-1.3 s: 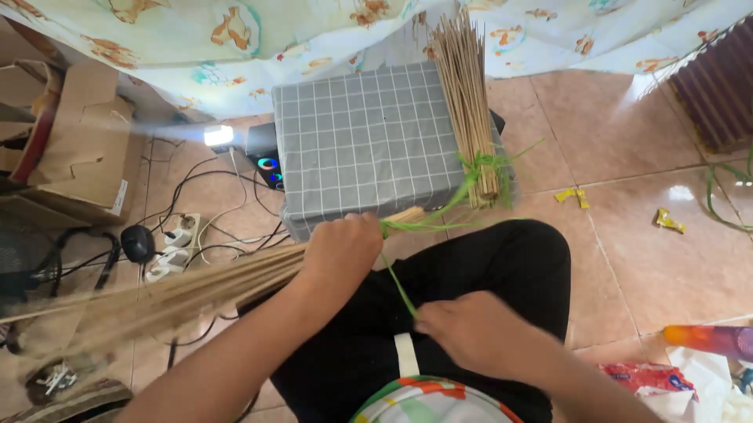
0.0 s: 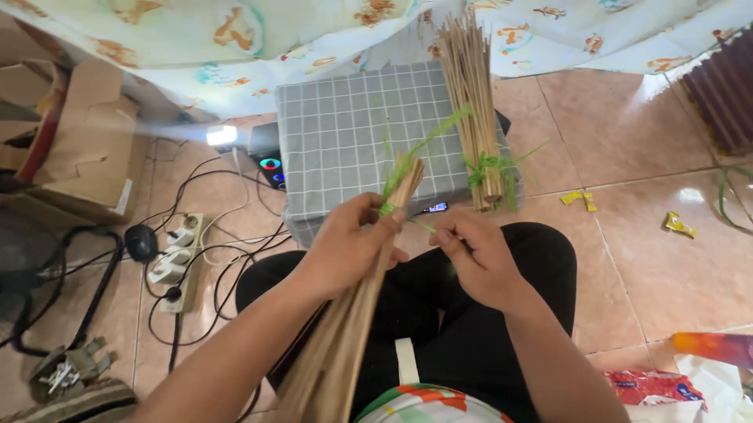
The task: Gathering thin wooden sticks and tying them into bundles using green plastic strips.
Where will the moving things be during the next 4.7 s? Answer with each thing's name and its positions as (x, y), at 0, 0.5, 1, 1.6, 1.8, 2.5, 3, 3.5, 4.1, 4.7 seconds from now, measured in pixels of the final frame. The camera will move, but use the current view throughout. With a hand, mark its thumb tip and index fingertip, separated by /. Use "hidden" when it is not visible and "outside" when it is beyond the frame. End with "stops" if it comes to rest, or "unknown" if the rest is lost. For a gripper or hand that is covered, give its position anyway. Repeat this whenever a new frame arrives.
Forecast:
bundle of thin wooden sticks: (347, 317) (390, 279) (386, 270) (381, 268) (382, 270) (379, 272) (387, 267) (387, 270) (381, 265) (376, 262)
green plastic strip: (394, 213) (423, 170) (417, 184) (407, 177) (419, 179) (416, 182) (434, 173) (436, 178) (418, 175) (404, 178)
left hand: (396, 211)/(394, 212) (424, 165)/(425, 197) (398, 164)/(411, 179) (411, 170)/(410, 136) (412, 167)/(406, 180) (415, 192)/(417, 181) (422, 177)/(427, 169) (422, 190)/(429, 179) (411, 181)/(418, 187) (372, 159)/(375, 163)
right hand: (437, 226)/(425, 241) (429, 175)/(436, 187) (450, 162)/(424, 165) (421, 186)/(411, 185) (418, 188)/(416, 192) (431, 174)/(420, 187) (439, 152)/(436, 167) (445, 162)/(463, 149) (422, 181)/(418, 172) (440, 183)/(454, 209)

